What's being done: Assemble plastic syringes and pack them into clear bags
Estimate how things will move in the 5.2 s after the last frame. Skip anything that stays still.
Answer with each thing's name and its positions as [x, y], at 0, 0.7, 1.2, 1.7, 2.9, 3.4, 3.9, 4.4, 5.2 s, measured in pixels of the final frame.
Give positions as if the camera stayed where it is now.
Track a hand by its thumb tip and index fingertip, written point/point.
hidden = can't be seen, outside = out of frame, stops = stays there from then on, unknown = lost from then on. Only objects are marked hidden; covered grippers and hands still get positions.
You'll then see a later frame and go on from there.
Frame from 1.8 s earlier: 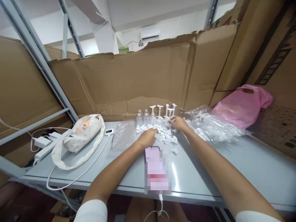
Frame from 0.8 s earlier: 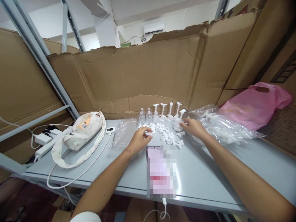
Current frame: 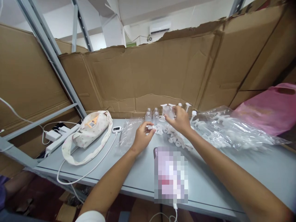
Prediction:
white syringe plunger with cap: [192, 119] [192, 119] [192, 119] [192, 119] [192, 119] [192, 119] [192, 119] [191, 121] [202, 126]
clear syringe barrel: [168, 113] [177, 137] [181, 143] [181, 141] [179, 143] [181, 141] [184, 139] [178, 134] [177, 132]
small white nozzle tip: [151, 128] [160, 135] [164, 142] [163, 140] [165, 142] [164, 140] [164, 139] [163, 137] [159, 134]
left hand: [155, 130]/[154, 126] [166, 137]/[163, 135] [167, 136]/[164, 144] [170, 142]/[167, 139] [166, 144]/[166, 141] [166, 142]/[167, 138] [166, 140]/[167, 136] [164, 140]/[165, 137] [165, 136]/[165, 135]
right hand: [166, 116]/[170, 111] [182, 138]/[172, 142] [180, 145]/[177, 151] [181, 146]/[177, 136] [178, 146]/[175, 139] [183, 147]/[181, 137] [191, 127]/[188, 148] [188, 123]/[189, 124] [204, 125]/[199, 126]

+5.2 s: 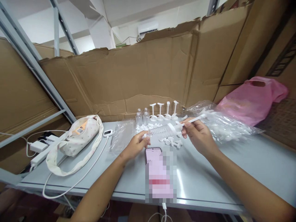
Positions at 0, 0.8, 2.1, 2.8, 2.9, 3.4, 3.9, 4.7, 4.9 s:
white syringe plunger with cap: [184, 124] [183, 130] [179, 124] [177, 126] [177, 126] [195, 120] [203, 133] [190, 123] [191, 122]
clear syringe barrel: [161, 132] [162, 135] [162, 126] [160, 129] [161, 129] [171, 121] [164, 136] [165, 130] [167, 128]
small white nozzle tip: [146, 136] [148, 138] [150, 128] [149, 131] [150, 131] [154, 122] [137, 139] [148, 134] [146, 133]
clear plastic bag: [122, 136] [122, 136] [122, 136] [122, 140] [122, 141] [24, 184] [131, 191] [130, 175] [135, 179]
left hand: [151, 137]/[152, 135] [155, 144]/[154, 131] [121, 162]/[126, 152] [129, 168]/[130, 158] [125, 165]/[129, 161] [38, 157]/[38, 173] [131, 130]/[129, 143] [134, 123]/[153, 133] [137, 128]/[152, 130]
right hand: [186, 123]/[182, 124] [179, 127]/[178, 134] [184, 125]/[177, 123] [182, 127]/[176, 125] [182, 126]/[175, 125] [200, 116]/[195, 118] [232, 126]/[205, 129] [206, 114]/[191, 118] [207, 115]/[194, 117]

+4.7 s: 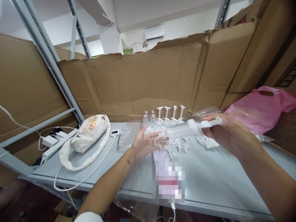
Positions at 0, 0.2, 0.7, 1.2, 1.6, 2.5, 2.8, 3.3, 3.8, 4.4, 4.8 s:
white syringe plunger with cap: [203, 125] [204, 124] [189, 124] [176, 142] [183, 144] [179, 153] [181, 151] [181, 154] [200, 143] [232, 105] [221, 112]
clear syringe barrel: [178, 131] [180, 129] [174, 136] [164, 160] [168, 162] [166, 178] [171, 173] [168, 177] [200, 151] [226, 129] [215, 130]
small white nozzle tip: [160, 134] [158, 133] [160, 149] [154, 174] [153, 179] [152, 202] [154, 203] [157, 204] hidden hidden hidden
clear plastic bag: [141, 173] [146, 176] [142, 173] [141, 171] [143, 178] [149, 198] [161, 181] [166, 169] [201, 132] [229, 104] [218, 111]
left hand: [145, 124]/[164, 134] [149, 128]/[162, 131] [158, 138]/[173, 142] [160, 133]/[174, 132] [162, 132]/[174, 126] [184, 132]/[198, 127] [172, 125]/[182, 123] [170, 112]/[186, 110] [165, 95]/[181, 92] [188, 164]/[186, 143] [190, 159]/[185, 149]
right hand: [220, 118]/[204, 120] [221, 119]/[207, 120] [195, 117]/[188, 120] [178, 132]/[174, 138] [186, 134]/[182, 141] [183, 150]/[174, 148] [193, 143]/[181, 140] [202, 144]/[207, 114] [185, 157]/[182, 142] [221, 116]/[218, 102] [213, 119]/[212, 112]

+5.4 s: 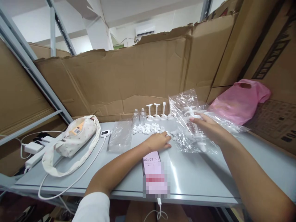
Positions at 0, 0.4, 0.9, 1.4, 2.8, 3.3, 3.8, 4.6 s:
white syringe plunger with cap: [191, 114] [190, 116] [185, 122] [167, 137] [174, 124] [172, 128] [168, 134] [166, 135]
clear syringe barrel: [197, 131] [196, 132] [195, 138] [184, 156] [182, 142] [181, 146] [181, 152] [181, 155]
small white nozzle tip: [203, 147] [201, 148] [206, 152] [201, 171] [188, 156] [187, 160] [190, 165] [191, 168]
clear plastic bag: [192, 122] [191, 124] [188, 129] [175, 147] [172, 128] [171, 132] [171, 144] [171, 148]
bunch of white nozzles: [169, 138] [170, 137] [159, 124] [145, 112] hidden [174, 162] [176, 165] [178, 172]
bunch of white nozzles: hidden hidden hidden hidden [145, 133] [148, 135] [146, 134] [134, 126]
left hand: [171, 146]/[168, 141] [167, 142]/[170, 141] [161, 129]/[163, 125] [149, 115]/[148, 111] [148, 140]/[146, 137] [149, 139]/[153, 135] [147, 137]/[149, 134] [136, 122]/[136, 118]
right hand: [189, 116]/[189, 113] [187, 118]/[188, 114] [185, 122]/[185, 118] [170, 143]/[164, 134] [173, 132]/[172, 121] [170, 134]/[169, 124] [167, 135]/[167, 129] [166, 142]/[164, 133]

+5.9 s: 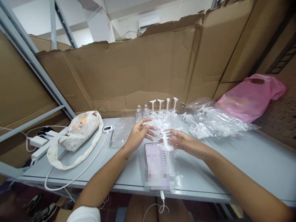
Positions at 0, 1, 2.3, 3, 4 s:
white syringe plunger with cap: [165, 141] [188, 123] [181, 128] [173, 137] [169, 141]
clear syringe barrel: [170, 164] [195, 144] [190, 146] [188, 158] [173, 164]
small white nozzle tip: [172, 186] [202, 160] [200, 164] [203, 175] [177, 187]
clear plastic bag: [164, 154] [189, 135] [184, 139] [181, 154] [165, 155]
bunch of white nozzles: hidden [185, 158] [184, 162] [189, 179] hidden
bunch of white nozzles: [155, 132] [186, 154] [183, 159] [187, 174] hidden
bunch of white nozzles: hidden [152, 125] [149, 130] [154, 114] hidden
left hand: [152, 125]/[153, 121] [153, 131]/[154, 126] [149, 132]/[152, 128] [157, 117]/[159, 114] [153, 124]/[150, 118]
right hand: [169, 137]/[161, 135] [189, 120]/[186, 117] [181, 125]/[178, 122] [173, 134]/[168, 130] [171, 138]/[168, 135]

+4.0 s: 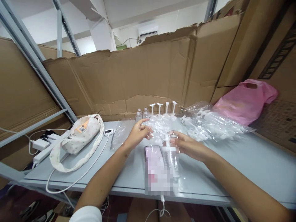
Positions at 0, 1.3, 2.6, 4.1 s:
white syringe plunger with cap: [168, 144] [170, 152] [172, 152] hidden
clear syringe barrel: [173, 166] [173, 175] [179, 175] hidden
small white nozzle tip: [176, 188] [175, 196] [188, 200] hidden
clear plastic bag: [164, 157] [165, 162] [175, 168] [216, 119]
bunch of white nozzles: hidden [161, 194] [171, 196] hidden
bunch of white nozzles: hidden [162, 189] [170, 188] hidden
left hand: [152, 127]/[150, 121] [148, 130]/[148, 131] [153, 135]/[153, 138] [131, 138]/[130, 134]
right hand: [170, 140]/[167, 137] [175, 132]/[174, 132] [173, 134]/[176, 140] [218, 107]/[225, 108]

